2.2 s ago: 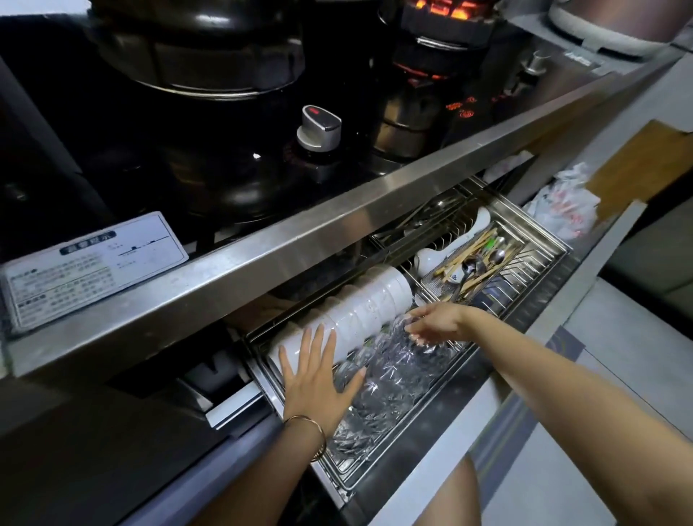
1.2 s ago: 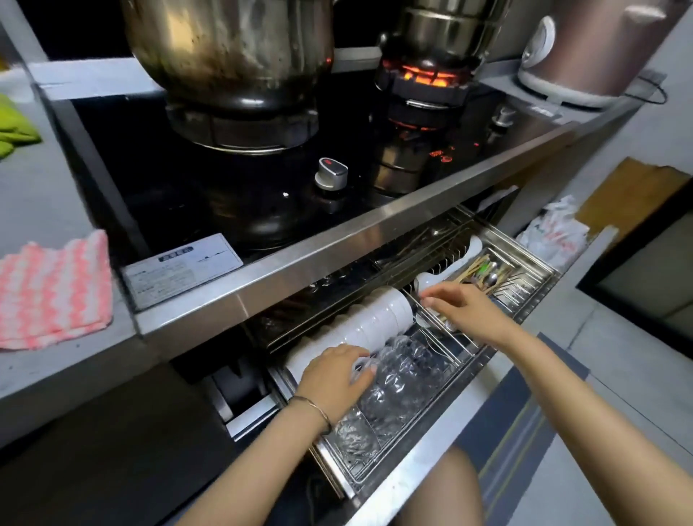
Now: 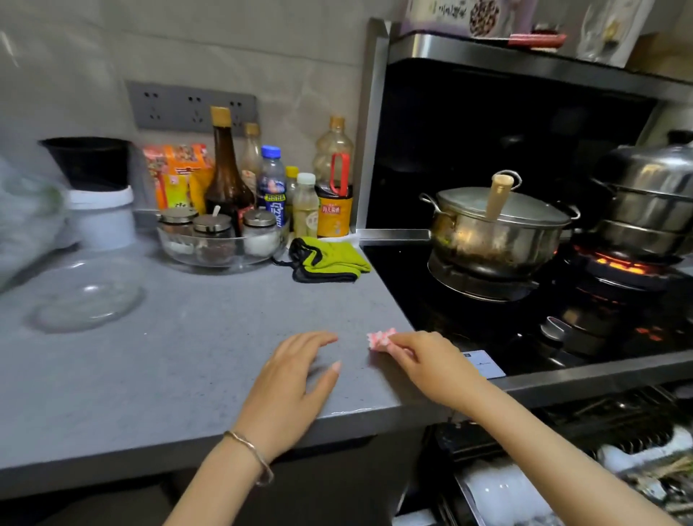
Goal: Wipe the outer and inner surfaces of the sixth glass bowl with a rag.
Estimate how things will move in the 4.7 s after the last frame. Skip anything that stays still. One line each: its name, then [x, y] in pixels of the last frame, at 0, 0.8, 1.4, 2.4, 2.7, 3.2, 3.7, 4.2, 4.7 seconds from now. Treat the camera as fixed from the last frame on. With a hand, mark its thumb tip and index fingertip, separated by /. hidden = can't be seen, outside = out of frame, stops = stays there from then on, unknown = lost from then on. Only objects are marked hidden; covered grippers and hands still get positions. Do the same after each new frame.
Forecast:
clear glass bowl: [87, 293] [87, 293] [87, 287] [241, 275] [245, 281] [253, 275] [311, 306] [339, 357] [320, 333]
pink and white striped rag: [382, 341] [219, 351] [229, 321] [282, 243] [294, 266] [308, 269] [370, 290] [372, 312] [356, 298]
left hand: [345, 363]/[342, 333] [195, 284]/[197, 294] [100, 312]/[93, 313] [215, 239]/[233, 261] [206, 230]/[245, 269] [199, 237]/[252, 278] [250, 257]/[282, 307] [320, 282]/[312, 354] [251, 286]/[296, 346]
right hand: [382, 340]/[376, 352] [162, 355]/[154, 338] [174, 313]/[177, 312] [262, 230]/[245, 230] [272, 232]/[254, 207] [278, 243]/[263, 203] [352, 238]/[326, 275] [352, 257]/[365, 324] [351, 271]/[327, 243]

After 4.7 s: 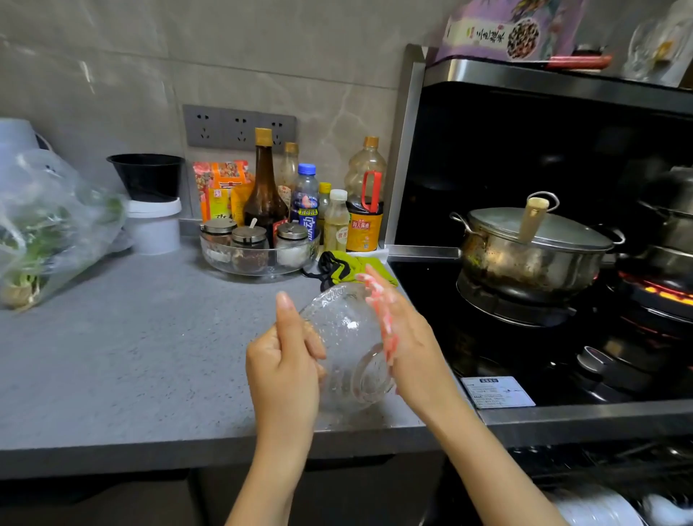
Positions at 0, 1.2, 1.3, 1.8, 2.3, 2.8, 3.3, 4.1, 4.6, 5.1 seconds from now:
clear glass bowl: [346, 347] [379, 371] [379, 358] [373, 340] [372, 355] [377, 385] [373, 377] [368, 365] [365, 385] [350, 361]
pink and white striped rag: [382, 314] [406, 314] [405, 303] [393, 314] [417, 334] [404, 331] [345, 345] [418, 341] [384, 333] [383, 328]
left hand: [285, 298]/[323, 358] [358, 272]/[351, 350] [333, 266]/[339, 342] [316, 276]/[358, 338] [328, 281]/[326, 348] [366, 294]/[355, 365] [326, 283]/[355, 345] [324, 297]/[315, 356] [338, 289]/[332, 362] [292, 294]/[320, 360]
right hand: [378, 289]/[357, 260] [421, 269]/[399, 335] [426, 268]/[375, 303] [393, 287]/[375, 255] [398, 294]/[387, 333] [399, 282]/[388, 344] [355, 309]/[339, 268] [402, 286]/[402, 344] [388, 291]/[364, 340] [384, 297]/[370, 262]

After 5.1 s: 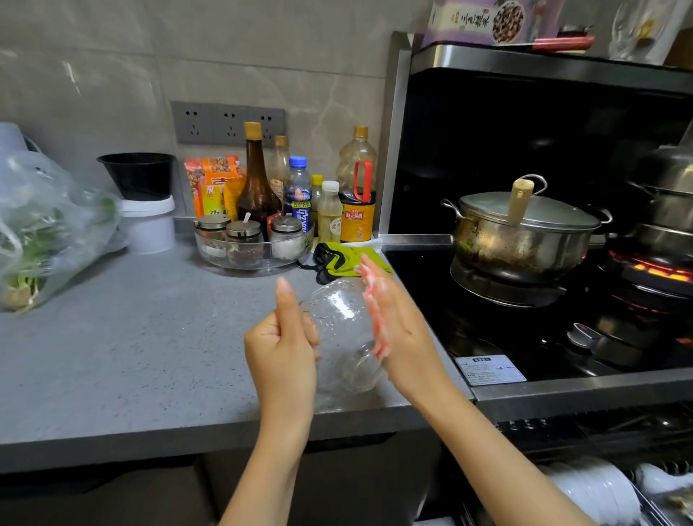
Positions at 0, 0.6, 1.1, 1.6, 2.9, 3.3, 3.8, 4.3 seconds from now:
clear glass bowl: [341, 338] [345, 342] [363, 380] hidden [361, 343] [360, 339] [352, 344] [346, 334]
pink and white striped rag: [375, 310] [398, 322] [372, 325] [340, 321] [406, 341] [381, 361] [343, 383] [344, 380]
left hand: [284, 280]/[315, 343] [267, 282]/[293, 348] [352, 276]/[356, 354] [321, 280]/[343, 348] [338, 290]/[359, 297] [347, 330]/[335, 286] [320, 335]/[324, 301] [332, 329]/[326, 304]
right hand: [374, 280]/[360, 248] [388, 267]/[366, 308] [355, 279]/[375, 351] [348, 305]/[339, 260] [392, 305]/[398, 349] [365, 319]/[366, 356] [344, 437]/[327, 373] [359, 403]/[330, 363]

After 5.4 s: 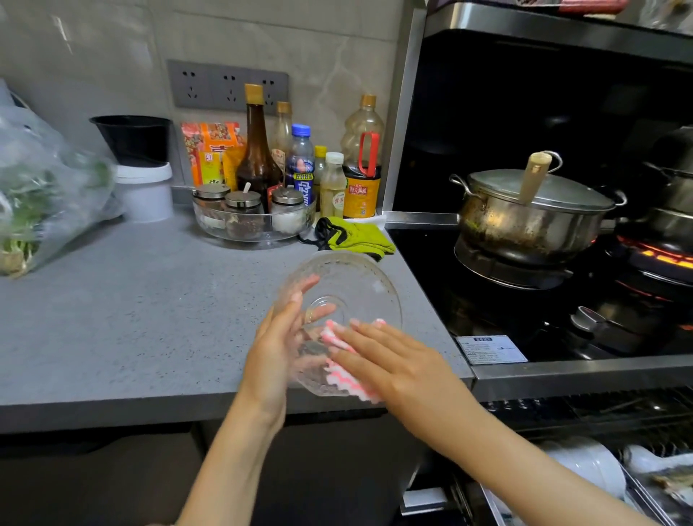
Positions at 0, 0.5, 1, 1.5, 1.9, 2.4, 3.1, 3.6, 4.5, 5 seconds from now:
clear glass bowl: [340, 320] [347, 321] [348, 320] [345, 314] [349, 322] [352, 314] [372, 382] [366, 337] [362, 319] [363, 293]
pink and white striped rag: [349, 367] [360, 361] [355, 362] [353, 361] [365, 359] [359, 361] [387, 352] [358, 354] [378, 317] [423, 288]
left hand: [300, 293]/[326, 271] [309, 296]/[334, 276] [315, 293]/[340, 284] [317, 295]/[333, 270] [318, 295]/[337, 274] [330, 297]/[341, 274] [353, 315]/[378, 318] [339, 303]/[360, 289] [314, 287]/[343, 283] [314, 281]/[331, 267]
right hand: [365, 374]/[334, 341] [368, 352]/[348, 337] [367, 358]/[348, 343] [359, 349]/[342, 339] [376, 357]/[353, 341] [365, 352]/[347, 344] [421, 346]/[367, 319] [343, 398]/[358, 324] [354, 339]/[345, 328] [403, 268]/[378, 266]

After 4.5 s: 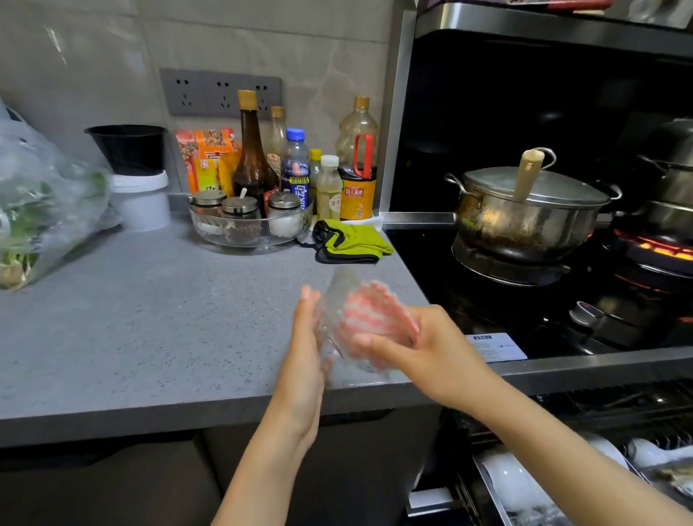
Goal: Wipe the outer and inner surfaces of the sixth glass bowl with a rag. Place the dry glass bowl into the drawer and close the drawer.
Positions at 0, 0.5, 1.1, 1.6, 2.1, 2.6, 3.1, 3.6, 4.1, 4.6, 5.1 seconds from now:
clear glass bowl: [360, 321] [363, 291] [340, 284] [336, 271] [349, 265] [324, 286] [413, 305] outside outside outside outside
pink and white striped rag: [376, 319] [419, 289] [362, 280] [357, 298] [358, 295] [422, 298] [428, 336] stops
left hand: [311, 291]/[341, 285] [310, 285]/[327, 270] [320, 264]/[324, 268] [313, 257]/[320, 259] [338, 259]/[355, 255] [287, 266]/[292, 264] [365, 290]/[368, 286] outside/[672, 424] outside/[585, 443] outside/[576, 458] outside/[578, 461]
right hand: [352, 341]/[343, 331] [399, 269]/[375, 267] [370, 299]/[357, 255] [367, 310]/[356, 265] [366, 305]/[349, 252] [432, 315]/[414, 277] [466, 336]/[456, 299] outside outside [659, 502]/[667, 499] [645, 515]/[643, 507]

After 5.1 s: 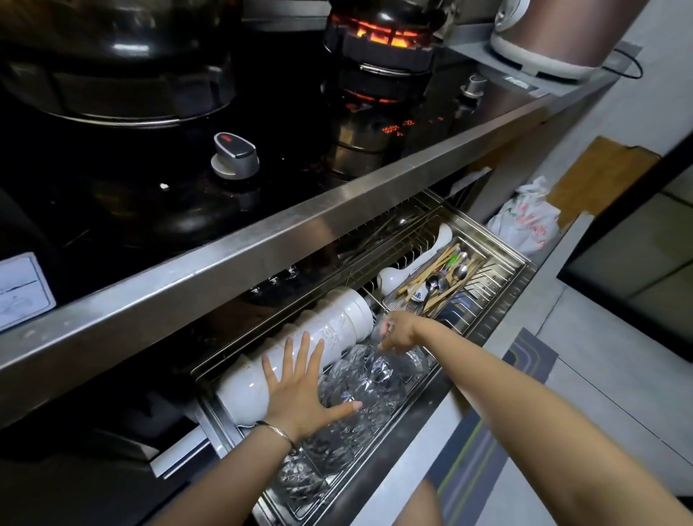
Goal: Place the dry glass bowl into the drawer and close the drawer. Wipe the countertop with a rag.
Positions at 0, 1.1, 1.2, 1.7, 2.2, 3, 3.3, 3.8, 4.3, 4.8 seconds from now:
metal dish rack drawer: [370, 352] [386, 430] [388, 434] [372, 400] [348, 333] [339, 291] [327, 284] stops
left hand: [362, 406]/[321, 333] [186, 440]/[101, 275] [182, 445]/[87, 286] [183, 435]/[89, 296] [184, 412]/[92, 290] [186, 409]/[98, 293] [109, 438]/[62, 300] outside unknown
right hand: [382, 347]/[383, 337] [324, 507]/[442, 428] [309, 517]/[428, 434] outside/[334, 426] [245, 428]/[341, 341] [240, 368]/[290, 286] [223, 394]/[238, 311] outside unknown

